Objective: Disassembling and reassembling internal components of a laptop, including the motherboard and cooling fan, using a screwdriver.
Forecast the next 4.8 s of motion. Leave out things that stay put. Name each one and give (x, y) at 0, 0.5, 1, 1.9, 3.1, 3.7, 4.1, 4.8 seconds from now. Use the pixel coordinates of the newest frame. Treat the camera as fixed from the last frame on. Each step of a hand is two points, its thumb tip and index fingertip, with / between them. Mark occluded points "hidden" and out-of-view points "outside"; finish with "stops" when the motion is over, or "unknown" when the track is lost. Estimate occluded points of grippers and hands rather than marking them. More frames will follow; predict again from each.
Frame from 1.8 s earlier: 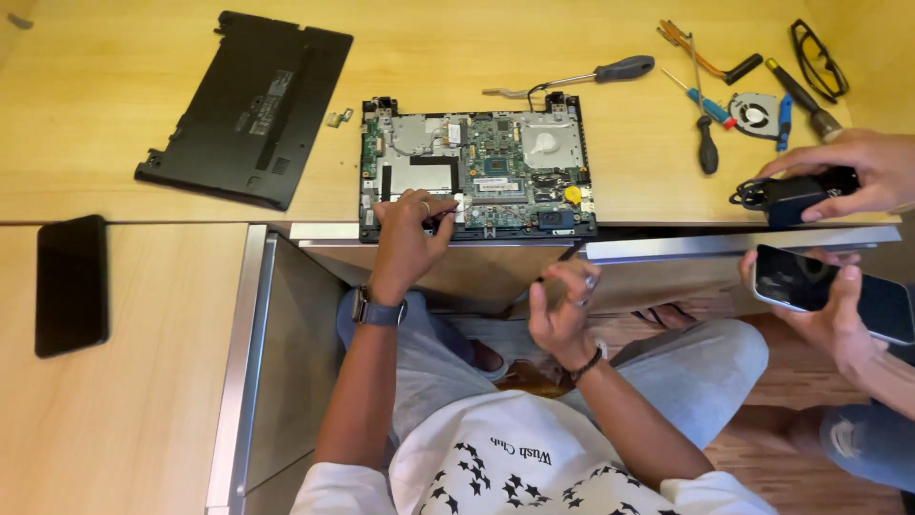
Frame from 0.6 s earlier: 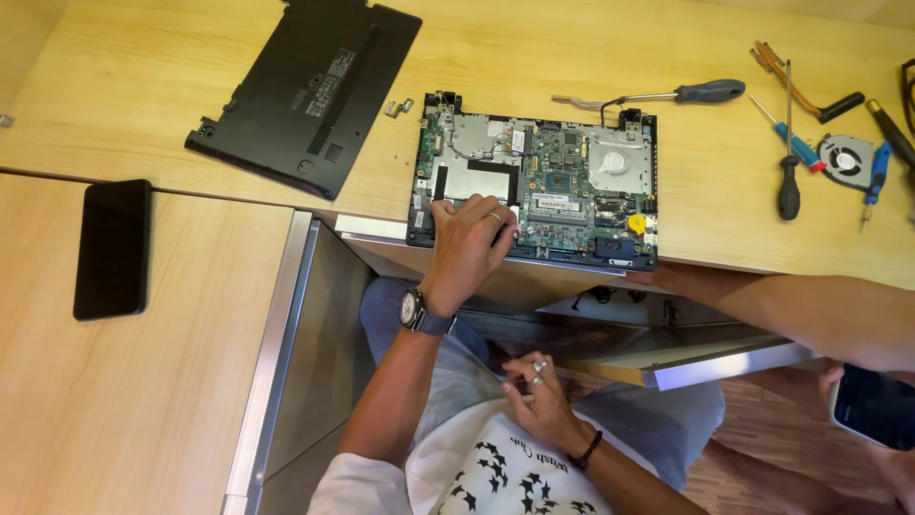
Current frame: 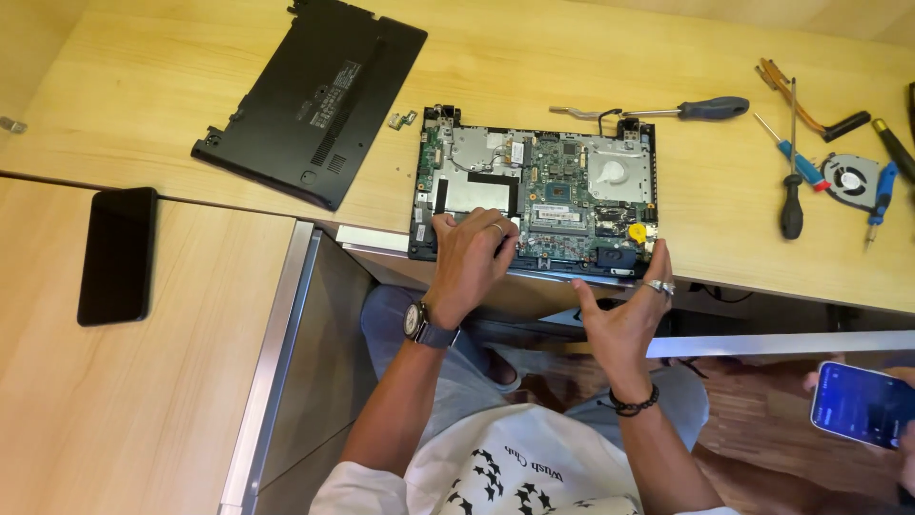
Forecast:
open laptop with exposed motherboard: (536, 196) (536, 196) (541, 195) (560, 192) (570, 192) stops
large gray-handled screwdriver: (681, 110) (681, 110) (681, 110) (681, 110) (731, 84) (744, 69) (714, 110) (701, 104)
left hand: (513, 241)/(516, 241) (519, 240)/(520, 242) (519, 243)/(521, 245) (500, 219)/(471, 171) (524, 149)/(533, 134) (552, 155)/(554, 143) (433, 108)/(447, 103) (519, 195)/(507, 136)
right hand: (578, 283)/(661, 239) (620, 270)/(708, 207) (612, 279)/(696, 216) (662, 277)/(702, 224) (739, 107)/(755, 91) (744, 94)/(749, 94) (726, 131)/(738, 119) (702, 128)/(720, 113)

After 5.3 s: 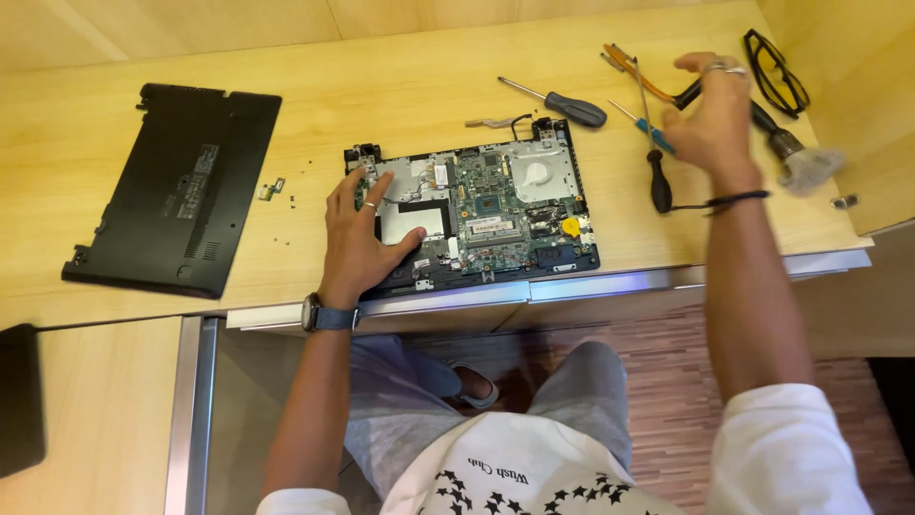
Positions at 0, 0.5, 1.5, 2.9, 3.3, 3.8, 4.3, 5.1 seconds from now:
copper heat pipe with black heatsink: (653, 87) (653, 87) (660, 84) (535, 196) stops
left hand: (421, 229)/(393, 176) (418, 229)/(392, 180) (410, 222)/(389, 186) (485, 215)/(485, 191) (482, 213)/(486, 191) (481, 209)/(483, 190) (475, 205)/(480, 188) (484, 212)/(480, 192)
right hand: (673, 108)/(679, 67) (705, 174)/(700, 114) (671, 94)/(675, 99) (573, 198)/(565, 191) (566, 205)/(559, 198) (574, 194)/(566, 191) (568, 198)/(558, 196) (591, 123)/(597, 81)

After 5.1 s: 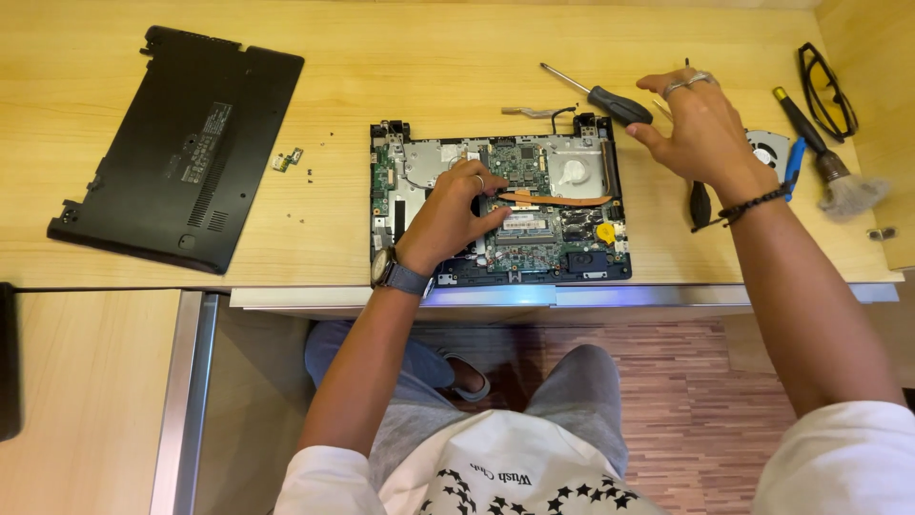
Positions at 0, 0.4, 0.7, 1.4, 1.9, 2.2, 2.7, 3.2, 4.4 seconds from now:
large gray-handled screwdriver: (592, 94) (601, 80) (700, 61) (568, 133) (561, 134) (685, 136) (671, 163) stops
copper heat pipe with black heatsink: (570, 202) (570, 203) (568, 201) (568, 202) (568, 201) (570, 202) (570, 203) (573, 190) (662, 79)
right hand: (632, 128)/(643, 83) (634, 101)/(641, 95) (778, 2)/(788, 8) (581, 102)/(591, 98) (575, 104)/(583, 95) (687, 71)/(692, 69) (594, 195)/(590, 168) (601, 187)/(606, 191) (784, 144)/(810, 133)

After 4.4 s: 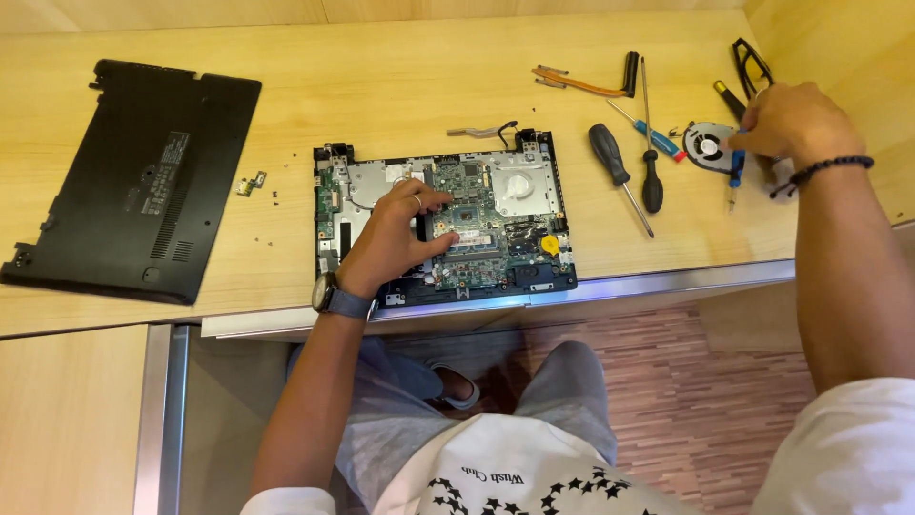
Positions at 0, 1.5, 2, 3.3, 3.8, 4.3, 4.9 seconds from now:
silver laptop cooling fan: (709, 146) (535, 172) (525, 189) (525, 184) (532, 184) (524, 192) (532, 192)
left hand: (456, 238)/(454, 199) (489, 158)/(496, 158) (491, 216)/(489, 166) (496, 201)/(496, 168) (498, 208)/(499, 170) (491, 202)/(496, 178) (504, 209)/(496, 184)
right hand: (720, 144)/(746, 132) (553, 161)/(550, 144) (542, 225)/(535, 175) (550, 208)/(544, 170) (543, 203)/(543, 160) (561, 203)/(541, 199) (563, 208)/(547, 161)

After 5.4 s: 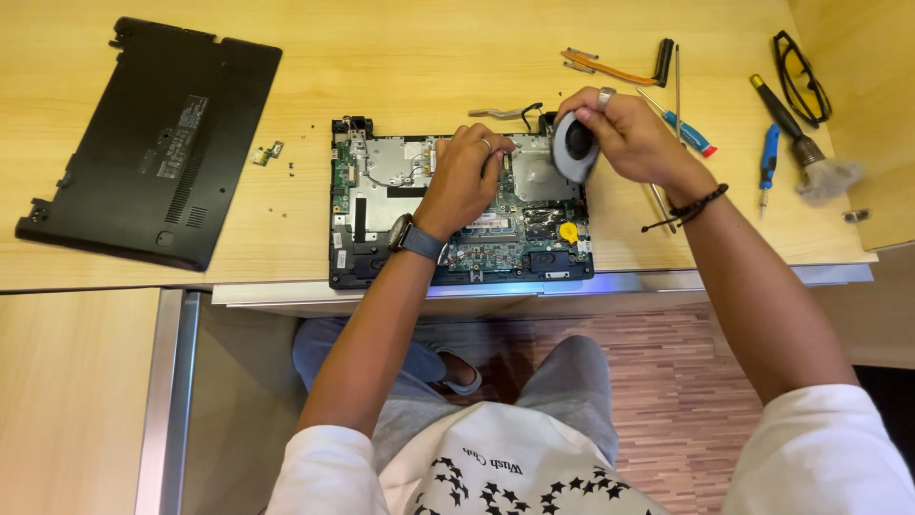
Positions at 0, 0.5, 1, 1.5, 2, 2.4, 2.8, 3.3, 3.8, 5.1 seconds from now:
silver laptop cooling fan: (575, 145) (545, 166) stops
left hand: (496, 155)/(516, 152) (481, 152)/(508, 148) (486, 153)/(507, 152) (503, 161)/(514, 156) (508, 175)/(519, 163) (518, 175)/(523, 154) (530, 189)/(526, 149) (523, 187)/(524, 153) (524, 186)/(527, 145) (504, 169)/(521, 135)
right hand: (579, 110)/(561, 122) (575, 197)/(539, 124) (560, 210)/(547, 138) (563, 205)/(544, 147) (562, 165)/(547, 129) (595, 127)/(589, 93) (763, 119)/(777, 110) (716, 152)/(730, 131) (650, 114)/(656, 95) (563, 91)/(561, 93)

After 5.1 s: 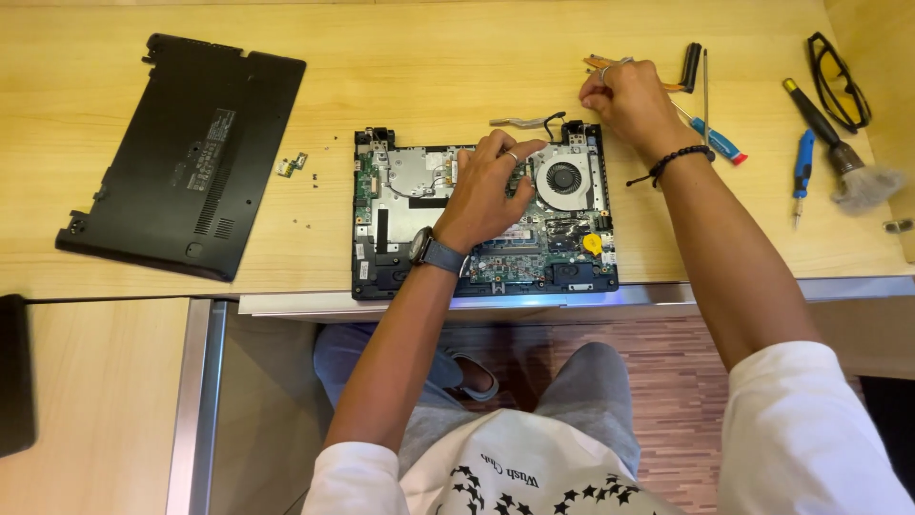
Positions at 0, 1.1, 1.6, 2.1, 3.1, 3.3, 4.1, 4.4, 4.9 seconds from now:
silver laptop cooling fan: (563, 179) (553, 176) (545, 175) (547, 175) (551, 175) stops
left hand: (526, 178)/(544, 144) (522, 181)/(540, 160) (523, 181)/(538, 161) (520, 180)/(533, 167) (530, 188)/(541, 163) (534, 195)/(541, 165) (535, 194)/(541, 161) stops
right hand: (586, 99)/(584, 100) (552, 217)/(548, 207) (548, 209)/(553, 200) (555, 202)/(550, 205) (549, 209)/(562, 205) (549, 208)/(558, 210) (554, 206)/(555, 210) (550, 206)/(552, 204) (551, 204)/(555, 197)

